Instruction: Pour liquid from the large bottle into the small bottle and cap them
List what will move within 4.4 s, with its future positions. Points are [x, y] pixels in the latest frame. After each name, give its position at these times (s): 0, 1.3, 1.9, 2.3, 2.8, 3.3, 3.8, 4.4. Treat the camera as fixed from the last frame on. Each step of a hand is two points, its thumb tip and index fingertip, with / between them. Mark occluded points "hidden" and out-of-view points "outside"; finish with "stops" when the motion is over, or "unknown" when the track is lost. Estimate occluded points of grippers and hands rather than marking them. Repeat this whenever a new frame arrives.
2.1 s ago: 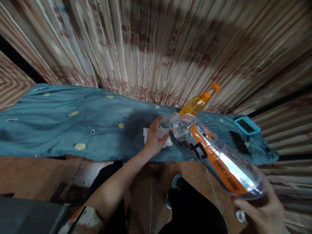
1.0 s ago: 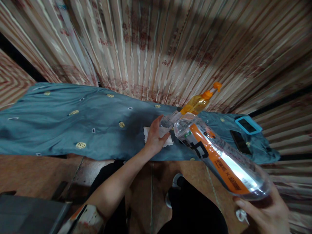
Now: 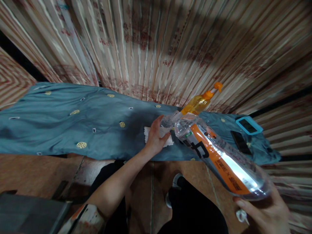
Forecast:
right hand: [230, 190]/[248, 167] [228, 189]/[244, 165] [230, 190]/[247, 166] [231, 192]/[247, 167] [226, 188]/[243, 165] stops

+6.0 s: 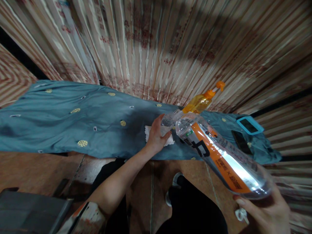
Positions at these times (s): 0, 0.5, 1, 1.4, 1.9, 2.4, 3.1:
large clear bottle with orange label: [224, 159] [225, 159] [225, 159] [225, 159] [223, 158] [221, 158] [215, 155]
right hand: [231, 188]/[248, 165] [231, 188]/[249, 165] [230, 188]/[249, 166] [231, 188]/[249, 166] [230, 187]/[248, 164] [228, 186]/[245, 163] [226, 184]/[238, 160]

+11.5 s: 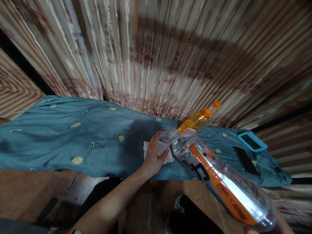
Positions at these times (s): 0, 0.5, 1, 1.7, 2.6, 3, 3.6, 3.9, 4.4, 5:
large clear bottle with orange label: hidden [221, 179] [219, 177] [218, 178] [216, 176] [215, 176] [216, 176] [216, 176] [217, 178] [218, 179]
left hand: [167, 150]/[162, 133] [166, 150]/[161, 132] [167, 149]/[161, 132] [168, 149]/[161, 132] [173, 149]/[162, 132] [172, 149]/[162, 130] [174, 150]/[162, 131] [174, 151]/[162, 131] stops

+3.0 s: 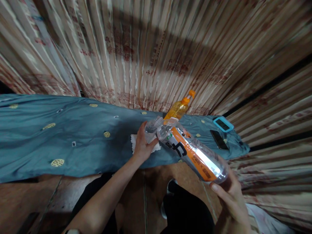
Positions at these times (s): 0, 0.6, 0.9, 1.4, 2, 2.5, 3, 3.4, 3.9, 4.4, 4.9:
large clear bottle with orange label: [193, 153] [194, 153] [194, 154] [195, 155] [195, 155] [195, 155] [196, 156] [197, 156] stops
left hand: [158, 138]/[147, 122] [160, 138]/[147, 122] [160, 139]/[147, 123] [161, 140]/[148, 123] [161, 140]/[148, 122] [161, 141]/[147, 121] [164, 144]/[149, 121] stops
right hand: [208, 179]/[213, 157] [208, 179]/[211, 156] [210, 180]/[212, 158] [206, 181]/[214, 156] [206, 180]/[215, 156] [206, 180]/[215, 156] [206, 180]/[215, 155] [207, 181]/[218, 155] stops

